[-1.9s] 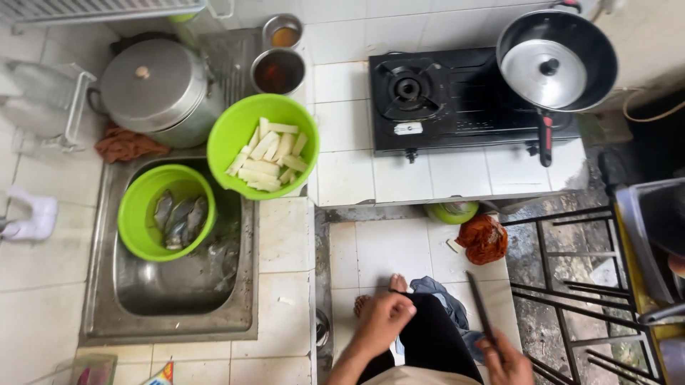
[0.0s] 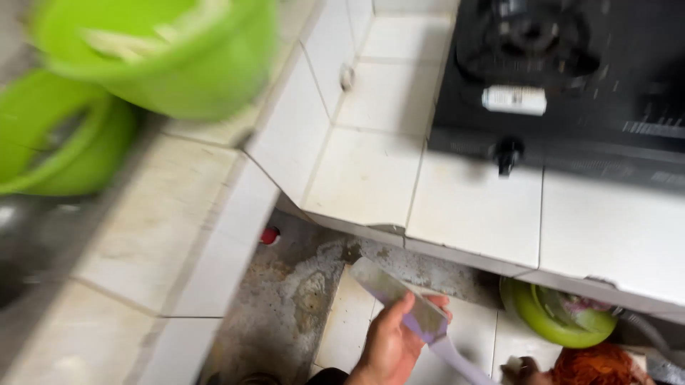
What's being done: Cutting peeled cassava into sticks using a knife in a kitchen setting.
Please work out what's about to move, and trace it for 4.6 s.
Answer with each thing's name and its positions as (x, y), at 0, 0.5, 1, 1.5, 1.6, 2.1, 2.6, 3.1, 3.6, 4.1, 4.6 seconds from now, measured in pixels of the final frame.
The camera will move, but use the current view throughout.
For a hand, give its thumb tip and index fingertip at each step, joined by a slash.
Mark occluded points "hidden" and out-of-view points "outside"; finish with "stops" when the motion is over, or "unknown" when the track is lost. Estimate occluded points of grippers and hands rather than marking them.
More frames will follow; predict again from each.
cleaver knife: (415, 312) outside hidden hidden hidden outside outside outside outside outside (92, 332)
small cassava piece: hidden outside outside outside outside outside (88, 340) (109, 351) hidden hidden hidden

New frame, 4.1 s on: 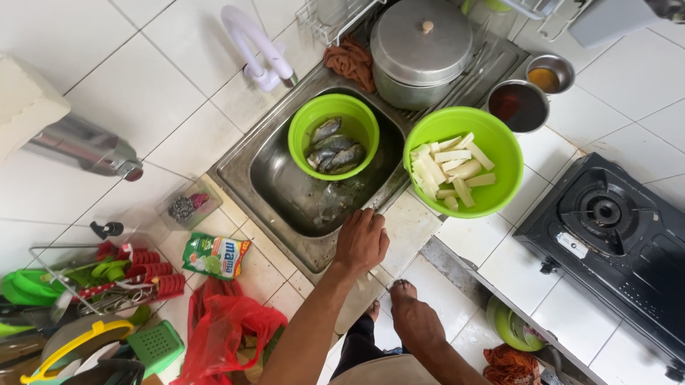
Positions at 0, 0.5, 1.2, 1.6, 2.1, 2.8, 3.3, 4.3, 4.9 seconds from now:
cleaver knife: (380, 280) (386, 271) (386, 268) (385, 266) (509, 196) (526, 165) (526, 160) (504, 181) (392, 260)
small cassava piece: hidden hidden hidden (369, 248) (462, 189) hidden hidden hidden hidden
peeled cassava chunk: hidden hidden hidden hidden hidden hidden hidden (411, 222) (364, 272)
left hand: (384, 231)/(378, 229) (380, 232)/(376, 230) (389, 266)/(373, 264) (377, 254)/(368, 247) (478, 194)/(467, 185) (439, 178)/(435, 165) (448, 190)/(444, 158) (415, 226)/(408, 208) (373, 274)/(369, 260)
right hand: (398, 302)/(400, 298) (397, 300)/(396, 289) (398, 296)/(394, 278) (406, 292)/(403, 279) (498, 224)/(475, 230) (523, 196)/(510, 205) (525, 191)/(511, 201) (515, 218)/(517, 199) (423, 293)/(414, 275)

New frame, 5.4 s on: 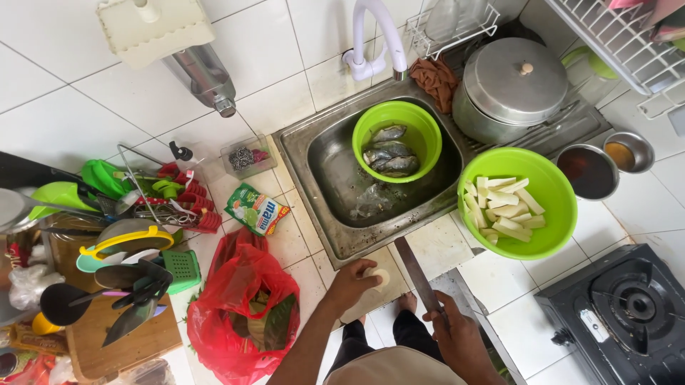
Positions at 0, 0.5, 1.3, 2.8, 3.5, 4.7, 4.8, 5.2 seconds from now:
cleaver knife: (417, 276) (392, 270) (391, 277) (398, 277) (392, 274) hidden hidden hidden
peeled cassava chunk: (377, 278) (375, 269) hidden hidden hidden hidden (392, 276) (387, 269)
left hand: (381, 279)/(379, 268) (384, 273)/(380, 262) (399, 231)/(395, 226) (408, 237)/(383, 260) (403, 236)/(380, 259) (400, 271)/(395, 247) (398, 271)/(391, 251) (388, 276)/(385, 262)
right hand: (436, 315)/(431, 297) (417, 306)/(414, 288) (411, 301)/(409, 289) (423, 302)/(415, 288) (415, 300)/(411, 287) (408, 301)/(404, 292) stops

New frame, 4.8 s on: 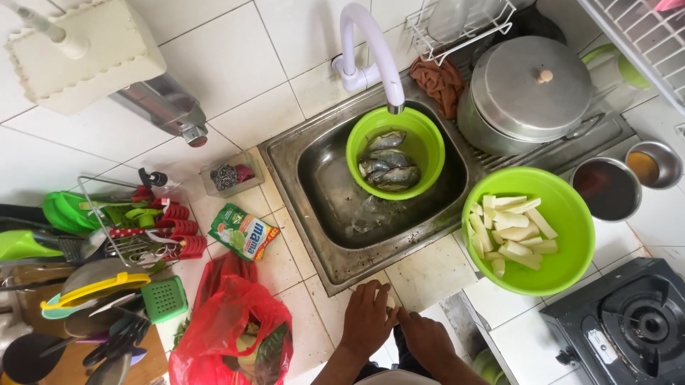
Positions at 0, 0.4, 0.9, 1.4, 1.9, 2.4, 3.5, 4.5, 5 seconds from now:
cleaver knife: hidden hidden (433, 335) (382, 301) (377, 305) (378, 307) (377, 304) (382, 307) (392, 301)
peeled cassava chunk: (390, 311) (385, 301) (375, 296) (372, 302) (373, 301) (373, 302) (363, 317) hidden hidden
left hand: (396, 307)/(389, 285) (386, 310)/(382, 295) (378, 301)/(370, 288) (375, 306)/(369, 293) (378, 308)/(368, 298) (378, 309)/(368, 299) (355, 293)/(354, 286) (396, 274)/(376, 286) (398, 285)/(380, 277)
right hand: (407, 327)/(402, 313) (408, 326)/(403, 319) (452, 358)/(447, 346) (404, 341)/(402, 324) (397, 336)/(395, 322) (395, 335)/(393, 321) (393, 335)/(396, 328) (404, 332)/(397, 317) (401, 324)/(393, 302)

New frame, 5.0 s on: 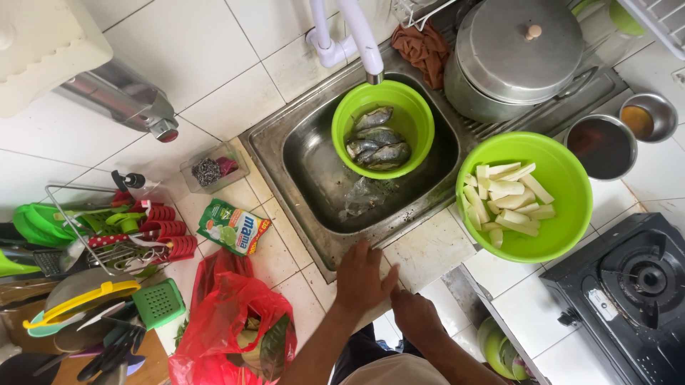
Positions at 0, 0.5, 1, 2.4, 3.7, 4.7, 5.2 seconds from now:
cleaver knife: (393, 282) (402, 275) (486, 273) (410, 288) (393, 287) (389, 287) (395, 276)
peeled cassava chunk: hidden (402, 256) (522, 208) hidden hidden hidden hidden
thick cassava wedge: hidden hidden hidden (378, 283) hidden (385, 281) (395, 273)
left hand: (396, 265)/(377, 259) (413, 260)/(395, 256) (542, 217)/(516, 189) (384, 294)/(375, 287) (377, 260)/(374, 254) (390, 244)/(385, 249) (412, 285)/(388, 270)
right hand: (404, 303)/(394, 282) (414, 293)/(414, 289) (488, 296)/(485, 308) (433, 334)/(433, 338) (407, 323)/(410, 321) (412, 313)/(406, 301) (410, 305)/(406, 298)

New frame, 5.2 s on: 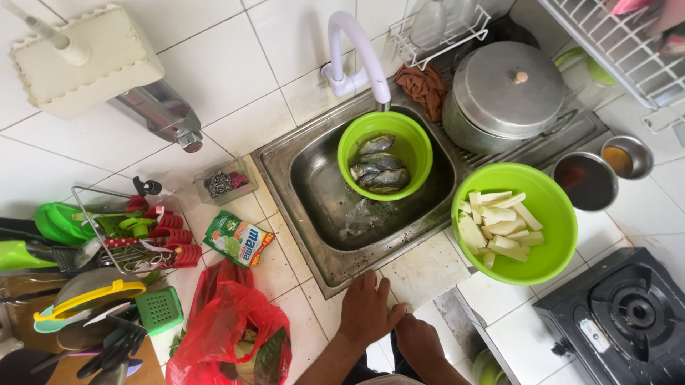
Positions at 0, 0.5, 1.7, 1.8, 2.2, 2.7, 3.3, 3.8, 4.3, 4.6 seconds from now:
cleaver knife: (391, 295) (398, 283) (591, 277) (596, 277) (600, 275) (603, 273) (596, 267) (534, 265) (424, 287) (397, 301)
thick cassava wedge: (391, 292) (403, 281) hidden hidden hidden hidden hidden hidden hidden hidden
peeled cassava cylinder: hidden hidden hidden hidden hidden (523, 218) (530, 224) (430, 260) (386, 301) (381, 304)
left hand: (407, 304)/(384, 288) (413, 293)/(402, 280) (496, 254)/(528, 222) (506, 243)/(530, 222) (495, 240)/(537, 225) (495, 234)/(532, 230) (533, 238)/(533, 213) (426, 271)/(417, 242) (394, 308)/(386, 290) (385, 312)/(378, 296)
right hand: (404, 327)/(400, 320) (418, 317)/(421, 316) (576, 306)/(564, 312) (581, 307)/(568, 309) (585, 306)/(572, 308) (588, 303)/(574, 305) (578, 297)/(565, 297) (516, 304)/(510, 301) (442, 333)/(437, 330) (421, 342)/(420, 327)

